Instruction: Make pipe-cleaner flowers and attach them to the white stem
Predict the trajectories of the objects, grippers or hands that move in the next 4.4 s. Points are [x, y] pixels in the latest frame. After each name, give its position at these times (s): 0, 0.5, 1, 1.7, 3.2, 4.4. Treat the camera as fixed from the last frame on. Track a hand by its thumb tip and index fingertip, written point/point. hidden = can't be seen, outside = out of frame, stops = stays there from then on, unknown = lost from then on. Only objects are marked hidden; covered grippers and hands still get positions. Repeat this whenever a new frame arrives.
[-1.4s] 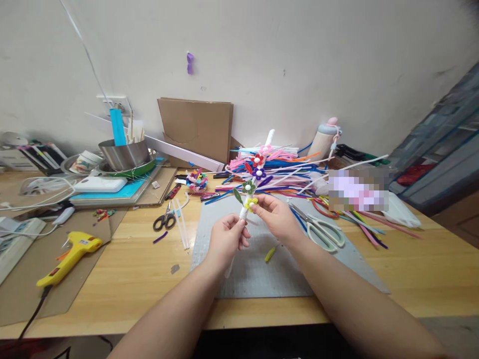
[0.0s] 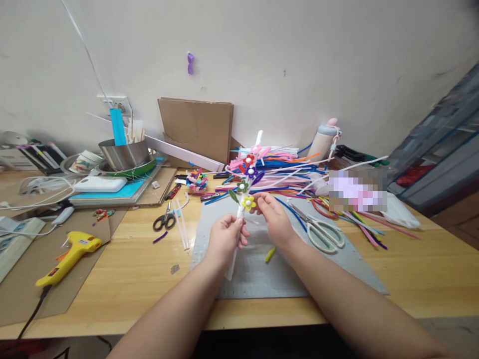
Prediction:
white stem with pipe-cleaner flowers: [245, 184] [237, 182] [278, 204] [268, 178] [227, 175] [223, 180]
left hand: [247, 219]/[245, 225] [241, 214]/[239, 221] [239, 227]/[245, 233] [245, 218]/[248, 225] [239, 213]/[236, 216] [239, 215]/[239, 219]
right hand: [256, 200]/[252, 201] [247, 225]/[246, 232] [245, 222]/[249, 231] [250, 217]/[249, 224] [242, 214]/[236, 216] [237, 219]/[239, 225]

